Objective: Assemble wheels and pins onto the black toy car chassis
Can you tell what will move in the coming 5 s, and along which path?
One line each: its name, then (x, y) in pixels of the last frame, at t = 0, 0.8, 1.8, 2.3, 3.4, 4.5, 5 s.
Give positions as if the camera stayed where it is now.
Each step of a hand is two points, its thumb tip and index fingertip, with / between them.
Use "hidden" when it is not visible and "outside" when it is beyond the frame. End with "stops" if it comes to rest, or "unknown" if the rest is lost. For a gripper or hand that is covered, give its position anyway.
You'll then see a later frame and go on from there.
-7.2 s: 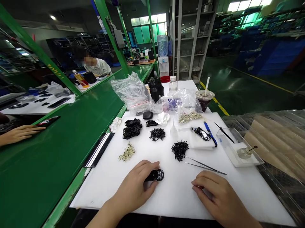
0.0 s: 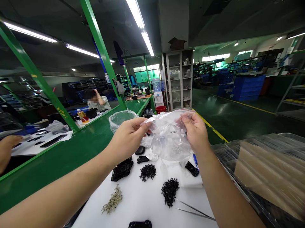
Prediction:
labeled zip bag of pale parts: (171, 135) (173, 135) (176, 131) (174, 137) (169, 144) (204, 155) (209, 156)
large clear plastic bag: (123, 122) (123, 122) (131, 130) hidden (121, 126) hidden (125, 139)
left hand: (153, 122)/(152, 131) (157, 116)/(155, 121) (133, 120)/(131, 120) unknown
right hand: (182, 114)/(181, 117) (188, 114)/(187, 113) (195, 116)/(195, 114) (188, 118)/(187, 117) (183, 125)/(179, 126) (216, 123)/(210, 122) unknown

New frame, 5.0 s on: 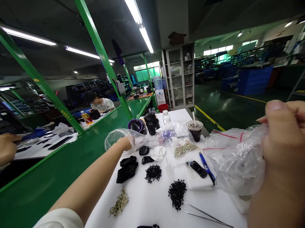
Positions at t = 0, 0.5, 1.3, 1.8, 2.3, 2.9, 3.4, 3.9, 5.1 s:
labeled zip bag of pale parts: (221, 159) (230, 161) (231, 166) (224, 168) (219, 174) (186, 201) (191, 218) (192, 216) outside
large clear plastic bag: (128, 139) (129, 134) (137, 130) (125, 130) (121, 124) (119, 136) (116, 137) (114, 135) (127, 137)
zip bags of black parts with paper labels: hidden hidden hidden hidden (114, 116) (119, 116) (116, 114) (106, 103) (70, 60)
left hand: (136, 143)/(134, 141) (126, 125)/(123, 124) (135, 123)/(131, 122) (118, 118)/(112, 120) (107, 104)/(102, 108) (105, 94)/(104, 100) (89, 89)/(94, 94) (76, 74)/(76, 82) (3, 18)/outside

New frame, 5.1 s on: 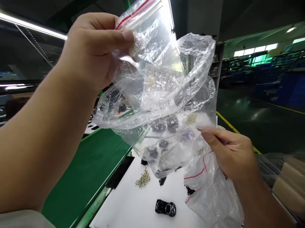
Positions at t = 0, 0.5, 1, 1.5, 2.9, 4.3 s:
labeled zip bag of pale parts: (213, 193) (214, 189) (215, 193) (215, 188) (210, 178) (212, 178)
large clear plastic bag: (167, 120) (172, 120) (173, 122) (172, 122) (170, 126) (174, 129)
zip bags of black parts with paper labels: (150, 63) (153, 66) (150, 67) (145, 64) (140, 67) (141, 76)
left hand: (130, 42)/(133, 45) (131, 37)/(135, 42) (138, 44)/(135, 48) (131, 43)/(131, 45) (128, 38)/(121, 45) (118, 49)/(127, 48)
right hand: (201, 133)/(199, 127) (202, 131)/(199, 127) (202, 128)/(199, 127) (202, 127)/(198, 125) (199, 126)/(196, 127) (198, 126)/(195, 127)

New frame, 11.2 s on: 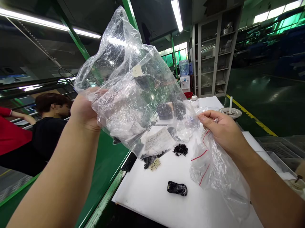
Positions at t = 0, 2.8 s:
labeled zip bag of pale parts: (220, 174) (155, 135)
large clear plastic bag: (138, 95) (141, 145)
right hand: (198, 115)/(197, 120) (161, 85)/(171, 103)

